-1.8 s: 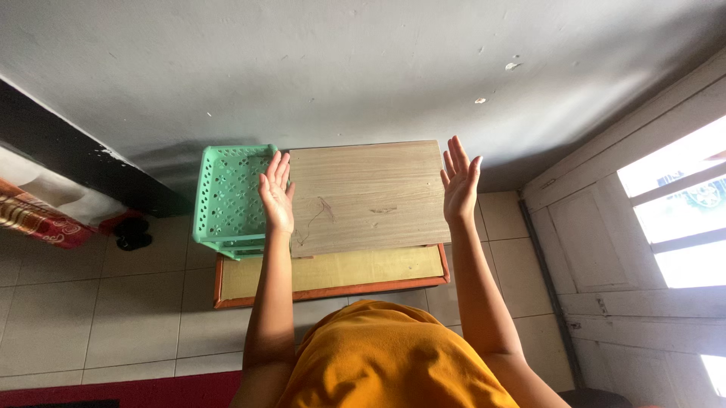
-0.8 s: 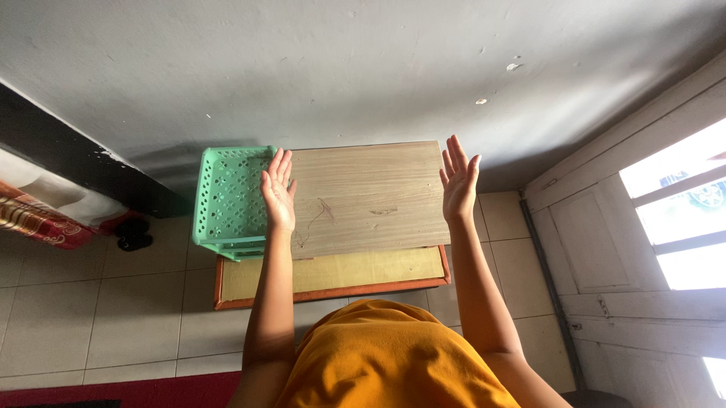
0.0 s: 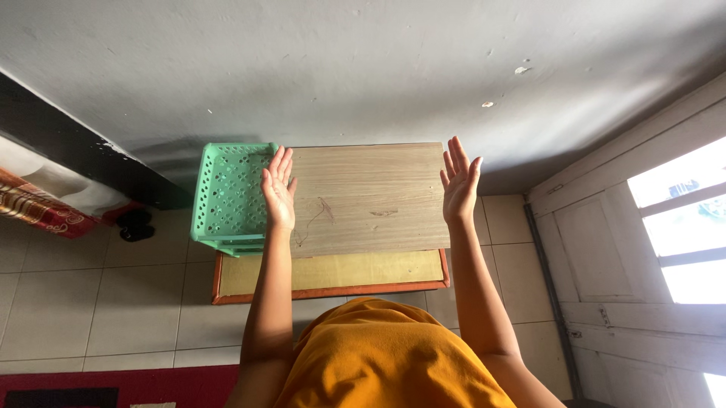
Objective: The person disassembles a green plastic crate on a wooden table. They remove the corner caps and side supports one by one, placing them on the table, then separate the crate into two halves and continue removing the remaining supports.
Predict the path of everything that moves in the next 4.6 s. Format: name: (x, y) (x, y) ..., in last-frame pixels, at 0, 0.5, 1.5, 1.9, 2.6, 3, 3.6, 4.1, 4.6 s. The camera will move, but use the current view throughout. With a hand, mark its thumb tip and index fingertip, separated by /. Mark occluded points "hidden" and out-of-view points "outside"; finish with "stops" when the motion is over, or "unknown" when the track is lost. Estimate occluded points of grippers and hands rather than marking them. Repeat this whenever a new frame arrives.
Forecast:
green plastic tiered crate: (234, 195) (234, 195) (234, 195) (229, 193) (221, 192) (195, 179) (288, 165) (369, 157) (383, 141)
left hand: (262, 170)/(281, 145) (259, 180)/(270, 155) (171, 196)/(160, 189) (184, 174)/(170, 167) (174, 176)/(171, 173) (134, 159)/(140, 157) (225, 133)/(230, 128) (317, 130)/(323, 136) (332, 130)/(332, 134)
right hand: (480, 159)/(455, 137) (466, 148)/(440, 131) (271, 168)/(274, 167) (251, 166)/(263, 165) (244, 175)/(250, 173) (227, 156)/(233, 152) (323, 148)/(329, 139) (413, 145)/(412, 132) (419, 134)/(423, 106)

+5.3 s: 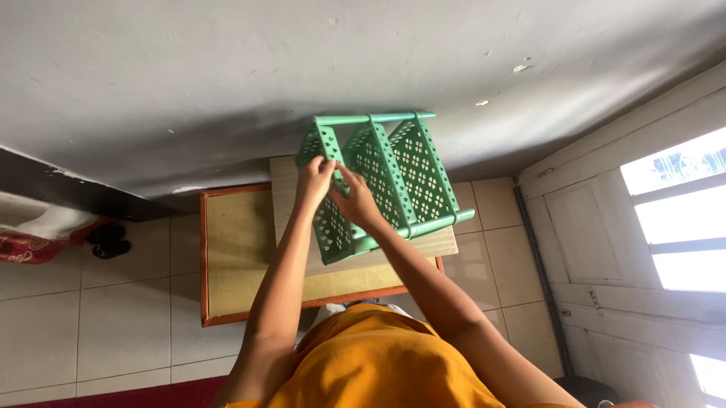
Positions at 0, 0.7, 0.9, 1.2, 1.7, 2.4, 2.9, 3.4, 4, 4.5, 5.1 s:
green plastic tiered crate: (380, 184) (364, 187) (369, 184) (388, 180) (391, 176) (359, 174) (355, 171) (353, 168) (360, 170) (355, 176) (355, 178)
green corner cap: hidden hidden hidden hidden (481, 203) (449, 208) (424, 212) (425, 211) (428, 220) (415, 233) (416, 233)
green corner cap: (465, 214) (480, 208) (484, 207) (490, 204) (425, 220) (334, 243) stops
green corner cap: hidden hidden hidden (444, 109) (430, 95) (393, 99) (403, 101) stops
green corner cap: (427, 114) (411, 117) (416, 108) (418, 85) (360, 93) (301, 112) (305, 107) stops
left hand: (334, 161)/(328, 165) (304, 176)/(296, 169) (307, 180)/(298, 172) (322, 188)/(317, 181) (333, 175)/(328, 178) (312, 166)/(320, 173) (397, 239)/(414, 187) (400, 233)/(416, 193) (403, 233)/(420, 198) (389, 241)/(410, 210) (392, 233)/(409, 210)
right hand: (330, 192)/(336, 161) (415, 198)/(427, 185) (422, 193)/(436, 180) (439, 188)/(455, 163) (393, 202)/(401, 168) (424, 200)/(422, 189) (411, 209)/(422, 208) (416, 207)/(423, 207) (419, 215)/(427, 215) (406, 229)/(417, 227) (407, 228)/(417, 226)

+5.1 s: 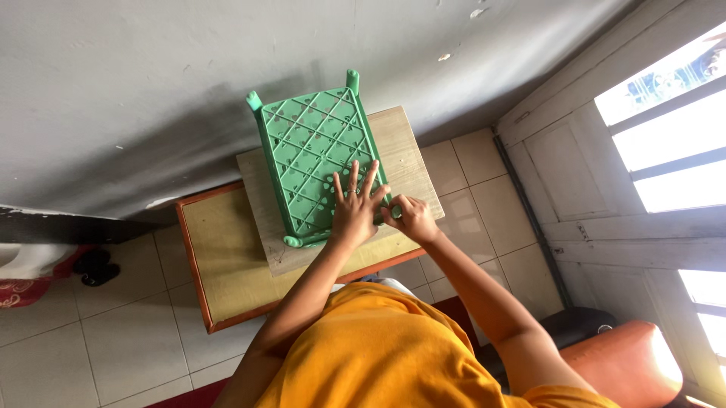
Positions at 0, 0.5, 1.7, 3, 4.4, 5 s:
green corner cap: (396, 211) (396, 208) (420, 204) (412, 196) stops
green corner cap: (292, 241) (292, 241) (292, 241) (297, 241) (324, 147) (441, 178)
green corner cap: (353, 78) (353, 78) (353, 78) (356, 76) (348, 85) (366, 71)
green corner cap: (254, 100) (254, 100) (254, 100) (254, 93) (254, 102) (267, 91)
left hand: (371, 216)/(384, 189) (372, 212)/(384, 187) (388, 229)/(391, 175) (296, 217)/(286, 188) (311, 207)/(288, 175) (407, 169)/(405, 153)
right hand: (385, 207)/(395, 204) (386, 205)/(393, 203) (408, 201)/(410, 206) (421, 148)/(415, 146) (326, 142)/(325, 137) (447, 180)/(447, 176)

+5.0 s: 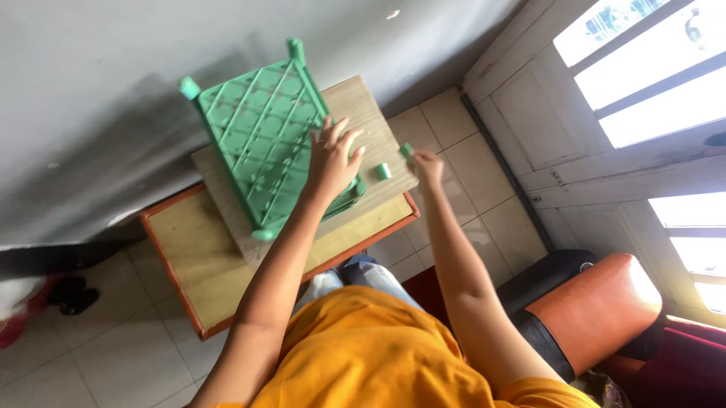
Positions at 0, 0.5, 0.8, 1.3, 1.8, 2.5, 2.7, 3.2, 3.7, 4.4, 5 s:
green plastic tiered crate: (276, 147) (270, 145) (269, 151) (234, 180) (239, 190) (237, 182) (238, 180) (236, 178) (235, 177) (240, 173) (232, 166)
green corner cap: (406, 151) (397, 166) (392, 171) stops
green corner cap: (296, 49) (286, 49) (285, 54) (309, 108) (319, 119) (320, 118) (322, 117) (323, 116) (326, 118) (331, 125) (335, 174)
green corner cap: (188, 87) (198, 76) (189, 82) (174, 88) (185, 93) (185, 93) (185, 93) (185, 93) (185, 93) (185, 93) (265, 82)
left hand: (361, 148)/(357, 132) (352, 160)/(347, 108) (348, 173)/(322, 117) (288, 241)/(299, 179) (318, 160)/(294, 113) (320, 160)/(299, 119) (319, 161)/(300, 119) (319, 159)/(298, 118) (320, 160)/(299, 117) (322, 166)/(305, 119) (311, 203)/(325, 142)
right hand: (411, 152)/(411, 148) (400, 169)/(403, 166) (408, 153)/(411, 151) (302, 108)/(301, 91) (304, 118)/(317, 120) (309, 116)/(320, 114) (309, 116)/(319, 116) (309, 114)/(319, 114) (308, 114)/(320, 118) (313, 120)/(324, 123) (324, 190)/(333, 170)

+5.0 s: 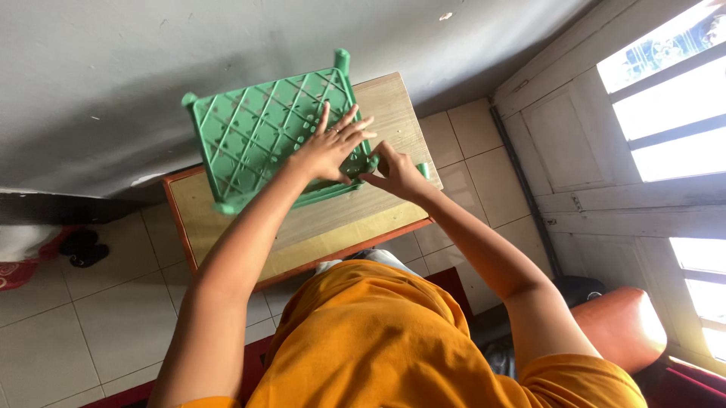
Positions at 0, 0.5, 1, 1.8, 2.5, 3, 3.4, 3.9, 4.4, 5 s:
green plastic tiered crate: (281, 138) (287, 140) (287, 142) (289, 137) (291, 141) (290, 139) (291, 135) (286, 136) (293, 135) (308, 135)
green corner cap: (374, 163) (376, 167) (376, 169) (382, 164) (384, 168) (383, 167) (385, 164) hidden hidden (430, 146)
green corner cap: (341, 59) (358, 66) (358, 66) (358, 66) (358, 66) (358, 66) (358, 66) (358, 66) (358, 66) (399, 75)
left hand: (348, 187)/(373, 129) (359, 189)/(370, 138) (357, 187)/(373, 132) (360, 188)/(374, 129) (359, 178)/(377, 130) (360, 188)/(376, 130) (361, 176)/(376, 129) (373, 176)/(376, 123) (373, 182)/(375, 128) (384, 202)/(377, 166)
right hand: (365, 176)/(376, 158) (365, 171)/(376, 161) (365, 171)/(377, 162) (366, 161)/(379, 161) (370, 163)/(382, 165) (370, 163)/(381, 161) (367, 163)/(383, 159) (376, 179)/(379, 162) (409, 89)/(408, 76) (430, 149)/(433, 142)

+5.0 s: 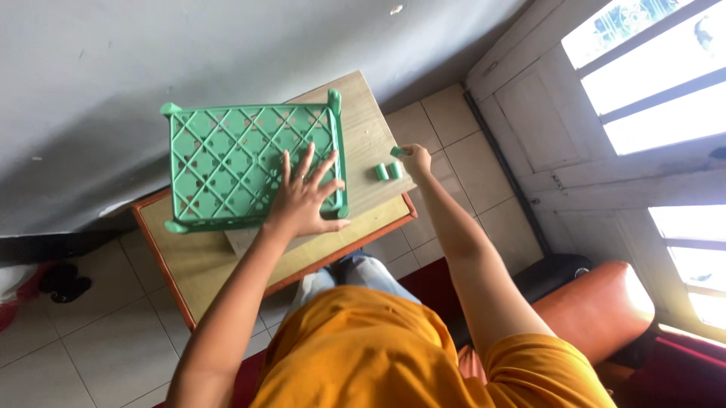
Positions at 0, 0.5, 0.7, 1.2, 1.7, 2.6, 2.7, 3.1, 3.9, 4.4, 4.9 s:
green plastic tiered crate: (256, 165) (249, 171) (248, 176) (247, 179) (242, 178) (238, 171) (240, 170) (240, 172) (248, 208) (246, 194) (253, 202)
green corner cap: (397, 152) (384, 153) stops
green corner cap: (335, 99) (329, 97) (328, 103) (322, 104) (393, 66) (376, 133) (372, 133) stops
left hand: (346, 225)/(336, 188) (345, 141)/(307, 99) (344, 146)/(299, 107) (333, 150)/(297, 116) (330, 154)/(294, 113) (332, 120)/(318, 113) (333, 119)/(318, 113) (332, 116)/(313, 99) (266, 132)/(248, 137) (288, 176)/(281, 178) (317, 187)/(316, 176)
right hand: (398, 155)/(401, 147) (387, 153)/(388, 146) (384, 121)/(381, 120) (312, 106)/(325, 107) (344, 71)/(343, 77) (376, 129)/(379, 129) (372, 131)/(375, 129) (374, 124)/(375, 122) (330, 138)/(319, 156) (326, 109)/(329, 120) (313, 162)/(326, 123)

